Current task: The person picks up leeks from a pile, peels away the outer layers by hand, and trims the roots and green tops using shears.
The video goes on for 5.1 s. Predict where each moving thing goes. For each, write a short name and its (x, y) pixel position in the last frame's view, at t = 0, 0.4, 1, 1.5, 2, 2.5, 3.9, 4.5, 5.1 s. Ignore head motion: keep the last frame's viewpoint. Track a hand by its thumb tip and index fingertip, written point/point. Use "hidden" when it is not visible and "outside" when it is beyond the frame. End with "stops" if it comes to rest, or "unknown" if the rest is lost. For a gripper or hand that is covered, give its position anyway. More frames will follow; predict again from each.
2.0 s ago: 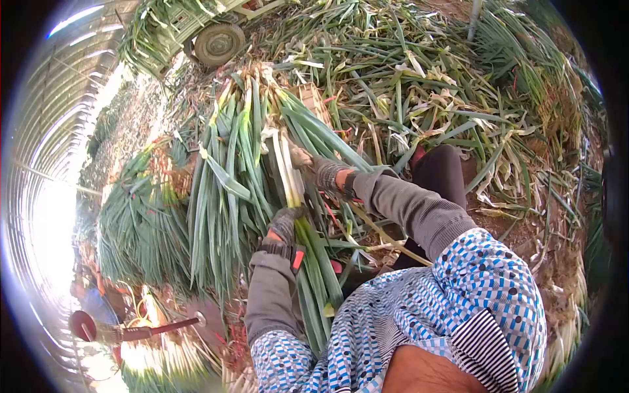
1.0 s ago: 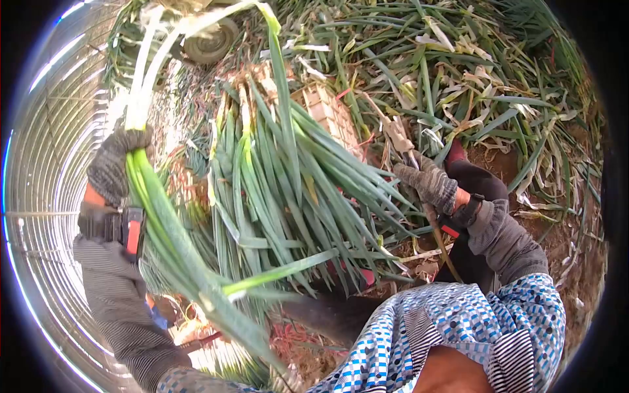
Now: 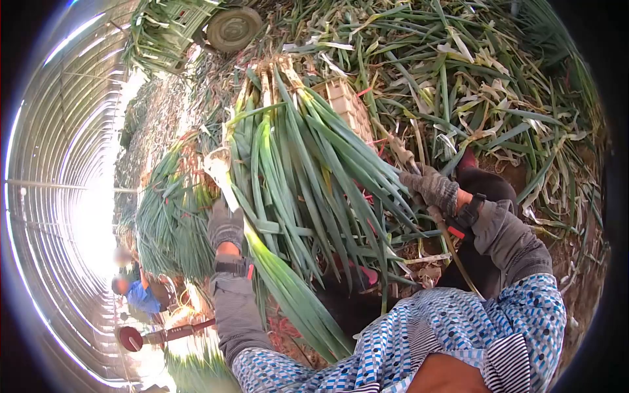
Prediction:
air nozzle with hose: (407, 161) (415, 150) (400, 165) (401, 172) (373, 289) (338, 237) (361, 260) (344, 267) (406, 336)
bunch of leeks: (250, 234) (239, 215) (239, 215) (239, 215) (299, 237) (313, 237) (319, 235) (296, 267) (303, 338)
single leek: hidden (248, 114) (210, 109) (73, 158) hidden hidden hidden hidden hidden
left hand: (241, 211)/(230, 206) (270, 128)/(260, 125) (222, 130)/(218, 121) (57, 146)/(67, 129) (304, 248)/(303, 231) (319, 244)/(315, 238) (322, 252)/(295, 236) (299, 299)/(303, 290) (314, 389)/(315, 363)
right hand: (401, 176)/(403, 178) (411, 174)/(411, 173) (389, 172)/(398, 185) (400, 167)/(400, 179) (381, 298)/(378, 273) (338, 244)/(347, 222) (364, 274)/(371, 255) (346, 283)/(354, 258) (342, 281)/(351, 220)

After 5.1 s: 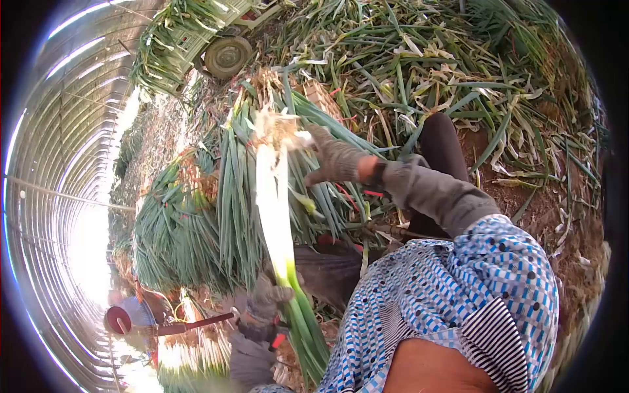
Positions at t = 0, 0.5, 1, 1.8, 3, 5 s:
bunch of leeks: (287, 275) (295, 306) (299, 307) (310, 301) (316, 293) (279, 169)
left hand: (292, 294)/(294, 267) (298, 323)/(299, 294) (302, 325)/(301, 293) (307, 313)/(313, 284) (317, 307)/(322, 284) (240, 281)/(236, 270)
right hand: (310, 177)/(309, 124) (324, 64)/(325, 61) (282, 142)/(262, 135) (343, 115)/(347, 99) (337, 131)/(344, 122) (291, 204)/(291, 204)

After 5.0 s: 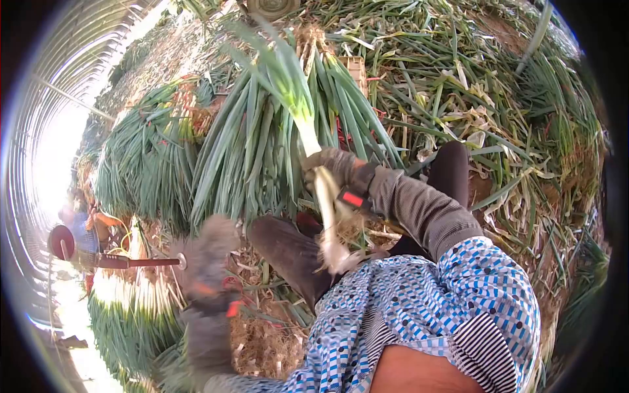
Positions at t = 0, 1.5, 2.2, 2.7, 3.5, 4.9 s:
air nozzle with hose: hidden hidden hidden (409, 211) (359, 127) (369, 128)
bunch of leeks: (307, 128) outside hidden hidden hidden hidden
bunch of leeks: hidden hidden hidden hidden (326, 77) (329, 130)
left hand: (221, 235)/(219, 220) outside (223, 363)/(217, 364) (337, 219)/(334, 205) (336, 119)/(342, 119) (323, 133)/(325, 127)
right hand: (307, 169)/(306, 169) (272, 162)/(274, 166) (377, 235)/(364, 231) (469, 237)/(460, 232) (368, 142)/(355, 155) (368, 147)/(370, 147)

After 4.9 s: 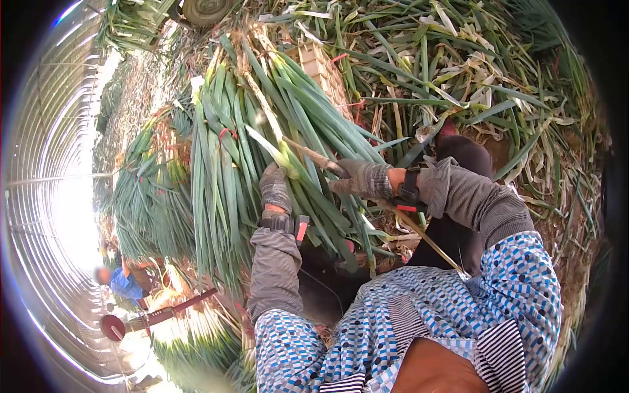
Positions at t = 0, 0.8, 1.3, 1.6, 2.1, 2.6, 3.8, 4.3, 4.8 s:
air nozzle with hose: (326, 163) (298, 141) (295, 138) (300, 146) (311, 141) (306, 141) (340, 114) (327, 136) (343, 124)
bunch of leeks: (290, 162) (300, 194) (316, 200) (310, 188) (312, 181) (300, 180) (248, 125) (273, 123) (288, 115)
left hand: (285, 169)/(285, 157) (296, 198)/(296, 189) (309, 214)/(311, 202) (308, 192)/(314, 187) (316, 181)/(318, 176) (307, 189)/(306, 175) (265, 127)/(264, 125) (289, 125)/(282, 127) (302, 118)/(291, 121)
right hand: (331, 187)/(339, 176) (297, 159)/(305, 151) (296, 159)/(301, 148) (300, 167)/(304, 161) (311, 167)/(315, 151) (308, 165)/(316, 158) (338, 138)/(340, 139) (330, 162)/(338, 151) (342, 150)/(350, 141)

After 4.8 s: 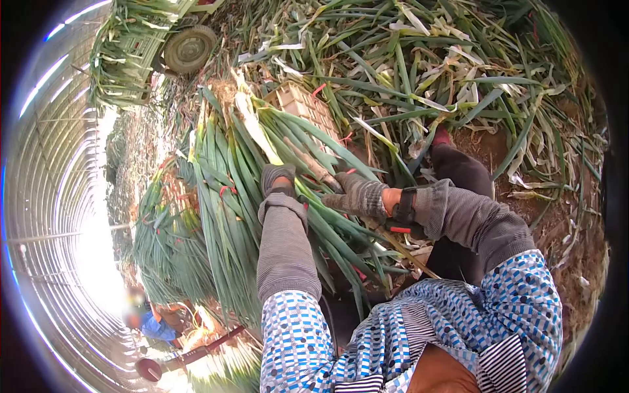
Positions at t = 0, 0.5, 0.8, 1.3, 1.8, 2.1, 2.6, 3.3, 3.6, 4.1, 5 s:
air nozzle with hose: (322, 174) (311, 210) (301, 205) (280, 217) (281, 241) (285, 250) (304, 245) (315, 272) (313, 253) (325, 224) (352, 152)
bunch of leeks: (277, 165) (266, 211) (272, 231) (252, 262) (284, 281) (290, 280) (295, 286) (305, 281) (307, 273) (307, 283) (224, 210)
left hand: (290, 166)/(281, 170) (272, 214)/(276, 209) (277, 233)/(282, 231) (256, 266)/(260, 261) (287, 286)/(290, 285) (290, 286)/(293, 285) (298, 292)/(303, 291) (315, 288)/(316, 286) (317, 279)/(314, 277) (320, 290)/(319, 288) (236, 207)/(237, 201)
right hand: (324, 202)/(334, 187) (322, 235)/(323, 223) (309, 231)/(310, 213) (292, 249)/(295, 230) (290, 268)/(297, 246) (301, 285)/(302, 263) (313, 273)/(316, 250) (320, 288)/(321, 267) (314, 277)/(312, 253) (324, 255)/(333, 234) (346, 171)/(355, 178)

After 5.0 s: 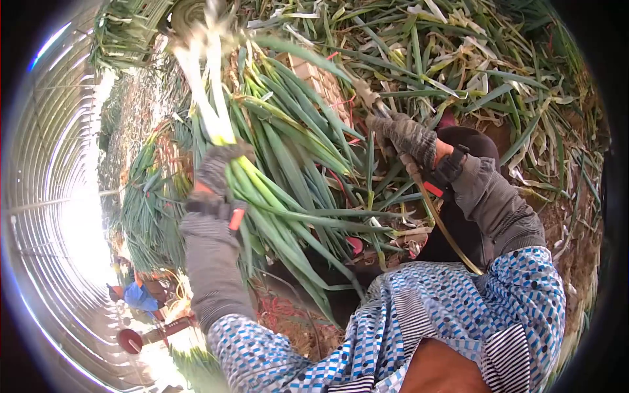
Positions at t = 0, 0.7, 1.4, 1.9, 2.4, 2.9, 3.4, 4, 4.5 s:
air nozzle with hose: (374, 102) (361, 117) (344, 200) (304, 148) (302, 157) (306, 176) (294, 137) (360, 194) hidden
bunch of leeks: (228, 152) (261, 167) (281, 183) (273, 189) (273, 188) (276, 193) (273, 195) (210, 208) (152, 344)
left hand: (242, 150)/(243, 145) (268, 167)/(266, 159) (289, 182)/(291, 172) (282, 192)/(282, 180) (283, 190)/(284, 183) (286, 194)/(287, 186) (285, 197)/(285, 191) (226, 214)/(226, 194) (178, 360)/(157, 329)
right hand: (367, 119)/(373, 130) (357, 136)/(363, 139) (354, 225)/(352, 201) (303, 168)/(315, 158) (308, 182)/(315, 169) (312, 199)/(314, 180) (293, 158)/(297, 142) (357, 210)/(360, 187) (115, 178)/(122, 200)

